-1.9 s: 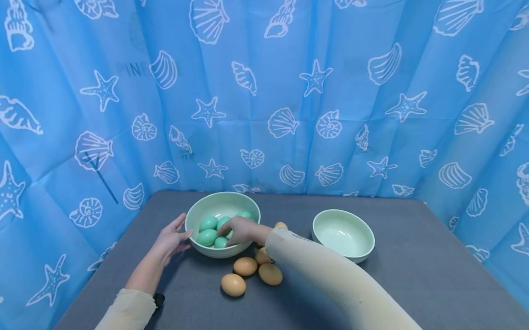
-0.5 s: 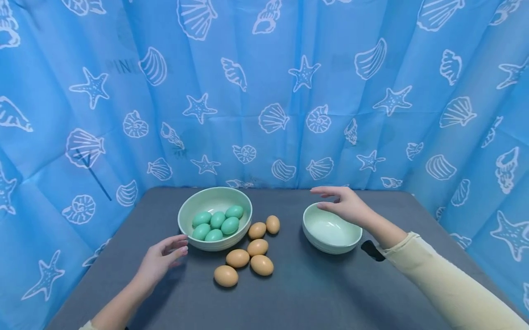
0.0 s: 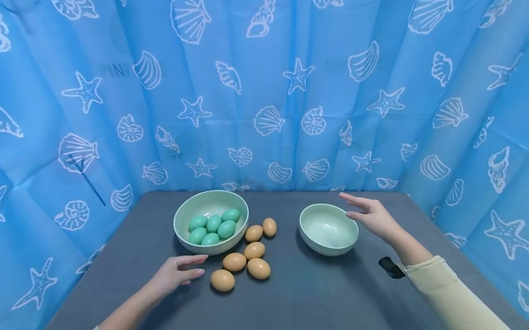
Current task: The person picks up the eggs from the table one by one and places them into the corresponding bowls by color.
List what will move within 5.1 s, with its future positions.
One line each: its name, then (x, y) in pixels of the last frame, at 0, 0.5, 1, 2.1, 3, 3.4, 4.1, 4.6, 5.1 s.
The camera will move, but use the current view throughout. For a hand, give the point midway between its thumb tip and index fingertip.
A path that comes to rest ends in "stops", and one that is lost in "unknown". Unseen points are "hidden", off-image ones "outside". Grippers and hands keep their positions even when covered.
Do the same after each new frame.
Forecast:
brown egg: (222, 280) (222, 280) (222, 281) (224, 275) (240, 260) (250, 254) (269, 243) (285, 238) (298, 234)
left hand: (211, 264) (223, 274) (226, 281) (232, 275) (247, 259) (257, 252) (274, 240) (291, 235) (304, 230)
right hand: (347, 203) (355, 210) (356, 213) stops

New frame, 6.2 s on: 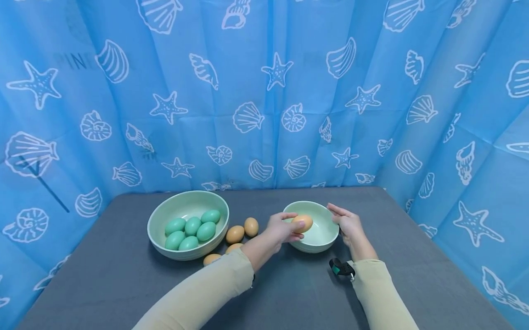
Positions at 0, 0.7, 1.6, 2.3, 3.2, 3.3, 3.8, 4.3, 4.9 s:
brown egg: (302, 223) (310, 216) (318, 229) (318, 230) (313, 236) stops
left hand: (307, 218) (314, 211) (327, 225) (326, 227) (323, 224) (322, 224) (321, 221) (309, 219) (283, 226)

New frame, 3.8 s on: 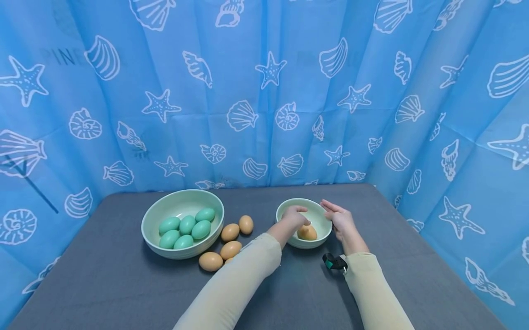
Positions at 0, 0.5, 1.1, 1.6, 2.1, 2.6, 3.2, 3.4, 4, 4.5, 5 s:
left hand: (314, 218) (303, 216) (278, 223) (261, 233) (248, 243) (232, 253) (220, 260) (217, 264) (218, 268) stops

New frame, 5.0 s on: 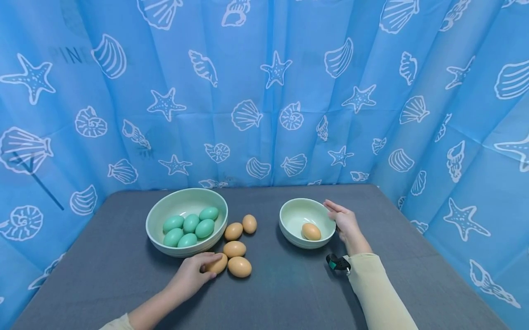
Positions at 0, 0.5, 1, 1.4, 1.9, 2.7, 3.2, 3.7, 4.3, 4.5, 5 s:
brown egg: (217, 264) (224, 260) (232, 257) (238, 251) (257, 241) (276, 231) (285, 228) (290, 225) (296, 219) (296, 215) (299, 211)
left hand: (224, 266) (232, 261) (239, 258) (246, 252) (264, 241) (282, 229) (291, 225) (296, 222) (301, 216) (302, 212) (304, 207)

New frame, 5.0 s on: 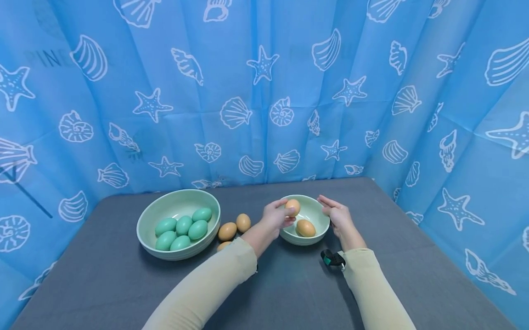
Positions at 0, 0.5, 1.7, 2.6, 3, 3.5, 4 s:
brown egg: (292, 208) (297, 208) (301, 215) stops
left hand: (297, 205) (303, 205) (305, 213) (295, 209) (286, 211) (272, 217) (263, 230)

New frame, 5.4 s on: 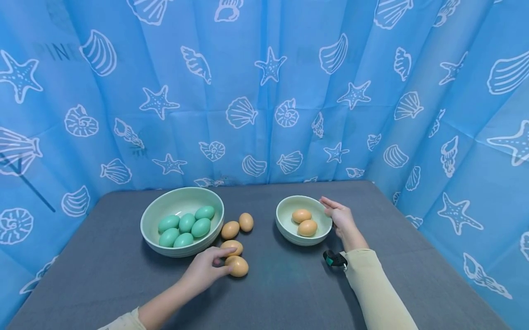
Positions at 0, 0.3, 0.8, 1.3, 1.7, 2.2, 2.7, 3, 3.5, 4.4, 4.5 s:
brown egg: (236, 266) (236, 266) (237, 267) (238, 266) (238, 265) (238, 265) (238, 266) (237, 268) (236, 269) (249, 249) (252, 247)
left hand: (241, 259) (238, 263) (242, 267) (244, 265) (243, 264) (244, 264) (244, 266) (243, 268) (242, 268) (255, 249) (258, 245)

